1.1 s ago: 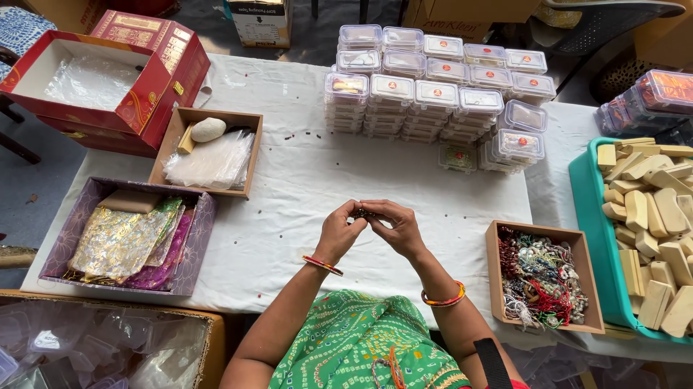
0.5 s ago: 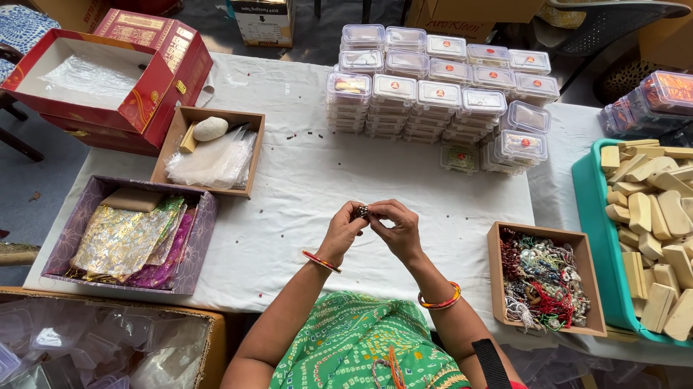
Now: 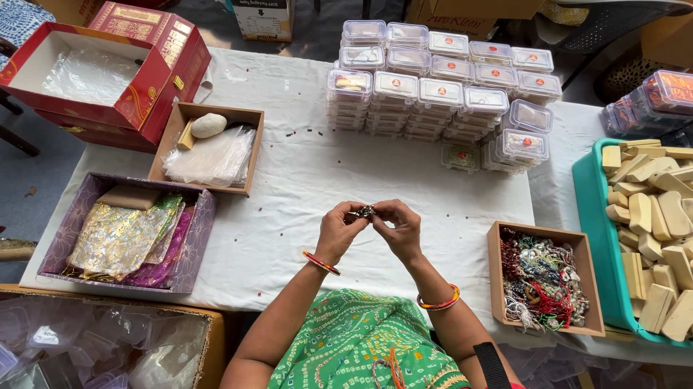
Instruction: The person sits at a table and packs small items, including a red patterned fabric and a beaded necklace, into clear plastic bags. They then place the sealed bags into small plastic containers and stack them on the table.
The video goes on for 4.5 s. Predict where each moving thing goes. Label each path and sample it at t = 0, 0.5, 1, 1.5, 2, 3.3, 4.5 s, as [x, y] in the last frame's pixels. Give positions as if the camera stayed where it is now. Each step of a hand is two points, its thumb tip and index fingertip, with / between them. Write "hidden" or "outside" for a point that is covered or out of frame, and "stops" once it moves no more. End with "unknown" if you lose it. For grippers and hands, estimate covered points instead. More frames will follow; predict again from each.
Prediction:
dark beaded necklace: [365, 212] [367, 209] [352, 215] [364, 216] [367, 218] [366, 221] [358, 229]
small clear plastic bag: hidden hidden hidden hidden hidden [306, 191] [346, 225]
left hand: [367, 219]/[368, 210] [362, 207]/[365, 201] [350, 208]/[350, 206] [277, 161]/[275, 157] [218, 146]/[223, 144] [300, 187]/[300, 189] [342, 221]/[340, 222]
right hand: [373, 215]/[374, 209] [374, 207]/[368, 192] [355, 205]/[345, 200] [363, 207]/[358, 203] [368, 210]/[365, 206] [369, 214]/[365, 209] [356, 228]/[350, 217]

